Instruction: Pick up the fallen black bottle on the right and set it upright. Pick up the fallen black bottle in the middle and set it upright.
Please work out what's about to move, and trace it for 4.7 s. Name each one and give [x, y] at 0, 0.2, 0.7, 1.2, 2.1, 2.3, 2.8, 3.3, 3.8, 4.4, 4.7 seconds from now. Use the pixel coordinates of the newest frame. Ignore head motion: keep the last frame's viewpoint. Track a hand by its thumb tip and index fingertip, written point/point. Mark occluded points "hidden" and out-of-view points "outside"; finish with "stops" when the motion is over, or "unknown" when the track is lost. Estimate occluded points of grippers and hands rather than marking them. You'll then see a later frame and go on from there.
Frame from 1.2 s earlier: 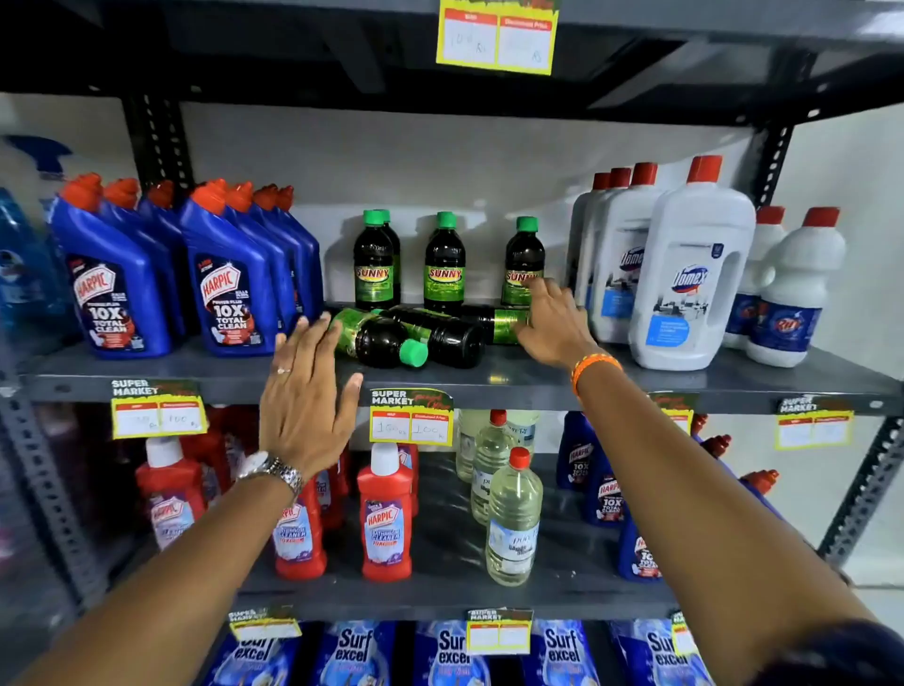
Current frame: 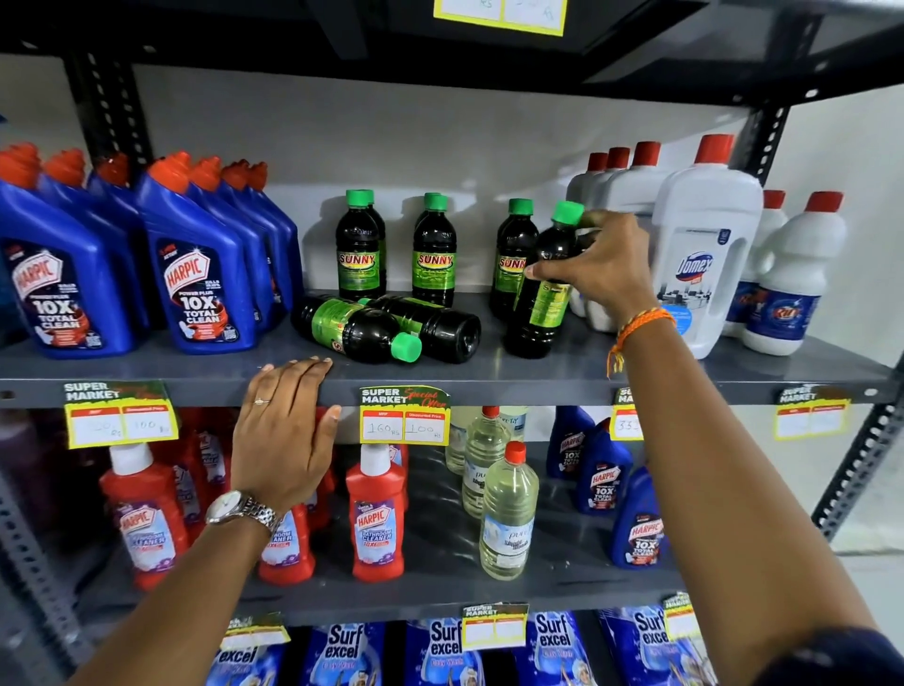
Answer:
black Sunny bottle with green cap: [427, 325] [427, 325] [427, 325] [427, 325] [427, 325] [427, 325] [418, 322] [441, 281] stops
right hand: [524, 266]/[562, 234] [513, 274]/[542, 242] [501, 326]/[524, 299] [501, 337]/[544, 307] [511, 314]/[569, 292] [452, 289]/[483, 265] [394, 309]/[429, 311] [429, 300]/[459, 281] [408, 251]/[459, 240] [407, 244]/[454, 231] [413, 254]/[445, 221]

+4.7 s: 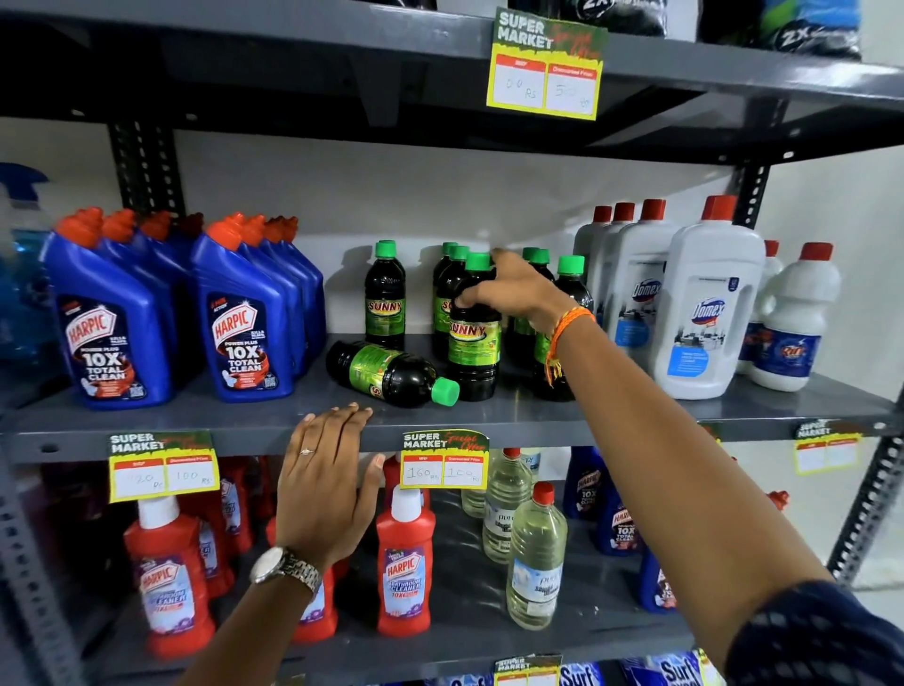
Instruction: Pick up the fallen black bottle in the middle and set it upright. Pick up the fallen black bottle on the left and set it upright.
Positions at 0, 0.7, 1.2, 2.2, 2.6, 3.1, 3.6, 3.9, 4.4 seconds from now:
black Sunny bottle with green cap: [390, 375] [390, 375] [381, 373] [396, 331] [393, 329] stops
left hand: [374, 455]/[361, 417] [373, 456]/[360, 418] [322, 458]/[308, 415] [323, 454]/[310, 418] [324, 453]/[308, 419] [325, 452]/[311, 418] [389, 390]/[342, 353] [408, 391]/[392, 370] [407, 395]/[386, 359]
right hand: [452, 304]/[476, 272] [448, 301]/[485, 262] [382, 375]/[432, 369] [393, 388]/[410, 324] [373, 390]/[393, 347] [371, 390]/[395, 349] [450, 407]/[499, 348] [454, 391]/[486, 348] [461, 394]/[490, 356]

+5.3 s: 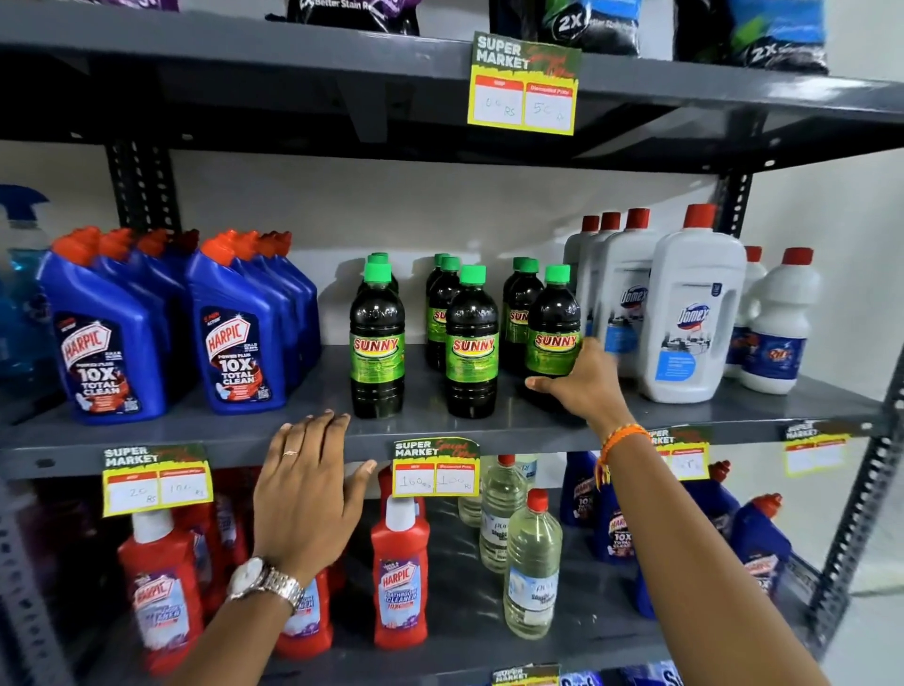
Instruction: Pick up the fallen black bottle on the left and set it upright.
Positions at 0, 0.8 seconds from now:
right hand: [520, 384]/[562, 355] [538, 389]/[568, 360]

